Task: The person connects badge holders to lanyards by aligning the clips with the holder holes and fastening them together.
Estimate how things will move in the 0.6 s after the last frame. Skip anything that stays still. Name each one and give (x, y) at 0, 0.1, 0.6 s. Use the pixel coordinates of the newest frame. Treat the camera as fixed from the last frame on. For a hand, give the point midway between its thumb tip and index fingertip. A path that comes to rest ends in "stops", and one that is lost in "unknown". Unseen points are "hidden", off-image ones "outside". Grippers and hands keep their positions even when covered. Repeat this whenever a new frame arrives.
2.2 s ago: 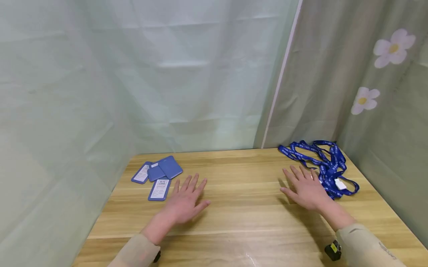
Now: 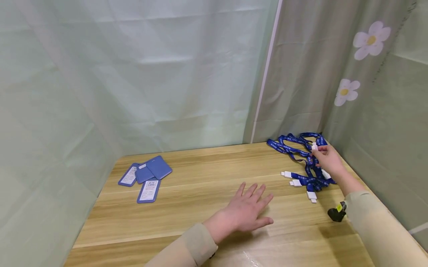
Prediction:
blue lanyard with white clip: (316, 161) (317, 159) (323, 146)
right hand: (308, 150) (310, 148) (318, 127)

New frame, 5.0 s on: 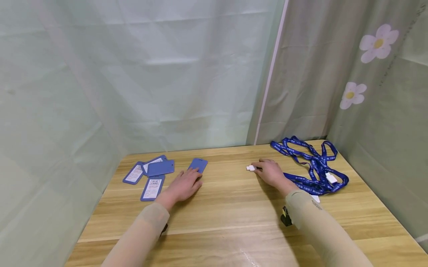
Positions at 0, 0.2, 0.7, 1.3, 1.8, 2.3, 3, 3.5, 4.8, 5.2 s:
blue badge holder: (197, 167) (198, 167) (210, 170) (210, 170) (210, 170) (210, 170) (210, 166) (213, 170) (215, 173) (220, 173)
left hand: (194, 179) (193, 174) (197, 174) (195, 170) (196, 169) (197, 170) (197, 163) (201, 174) (200, 173) (205, 173)

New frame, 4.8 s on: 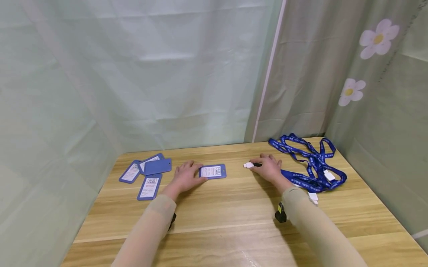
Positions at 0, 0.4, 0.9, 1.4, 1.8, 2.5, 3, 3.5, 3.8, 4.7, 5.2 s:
blue badge holder: (213, 172) (218, 172) (221, 173) (223, 173) (223, 173) (224, 172) (224, 172) (224, 173) (224, 173) hidden hidden
left hand: (197, 171) (202, 172) (206, 172) stops

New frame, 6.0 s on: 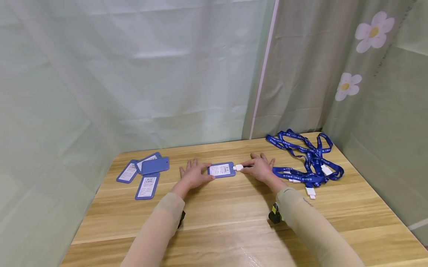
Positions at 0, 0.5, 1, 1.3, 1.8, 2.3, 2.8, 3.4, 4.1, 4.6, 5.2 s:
blue lanyard with white clip: (285, 172) (284, 172) (283, 172) (283, 172) (279, 171) (253, 166) (256, 166) (260, 168) (247, 171) (254, 174) (248, 166)
blue badge holder: (221, 170) (220, 170) (220, 170) (220, 170) (213, 171) (209, 170) (207, 167) (206, 168) (222, 165) (222, 165) (229, 164)
right hand: (235, 168) (234, 168) (233, 167) (233, 167) (237, 169) (242, 167) (247, 167) (255, 176) (236, 182) (248, 187) (246, 167)

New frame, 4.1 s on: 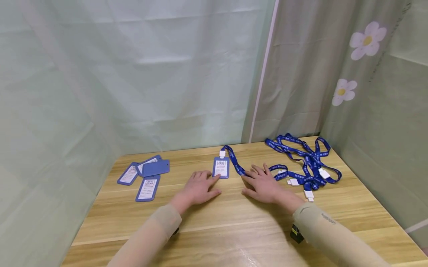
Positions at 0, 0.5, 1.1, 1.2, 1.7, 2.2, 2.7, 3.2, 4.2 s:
blue lanyard with white clip: (246, 174) (253, 176) (247, 168) (248, 166) (249, 159) stops
blue badge holder: (221, 168) (221, 167) (229, 166) (231, 166) (236, 161) stops
left hand: (213, 183) (213, 183) (223, 181) (225, 181) (234, 174) (231, 172) (230, 174) unknown
right hand: (235, 184) (247, 189) (245, 170) (246, 167) (249, 159) (250, 159) (258, 162) (278, 162) (318, 168)

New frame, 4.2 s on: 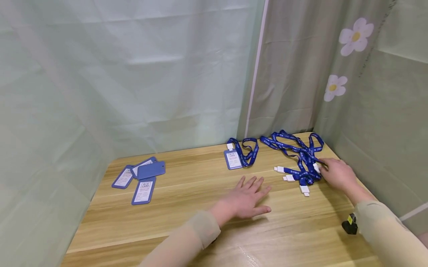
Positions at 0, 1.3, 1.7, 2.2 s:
blue lanyard with white clip: (316, 159) (320, 158) (317, 146) (326, 120)
left hand: (265, 198) (272, 192) (268, 187) (259, 181)
right hand: (313, 163) (320, 145) (325, 121) (362, 66)

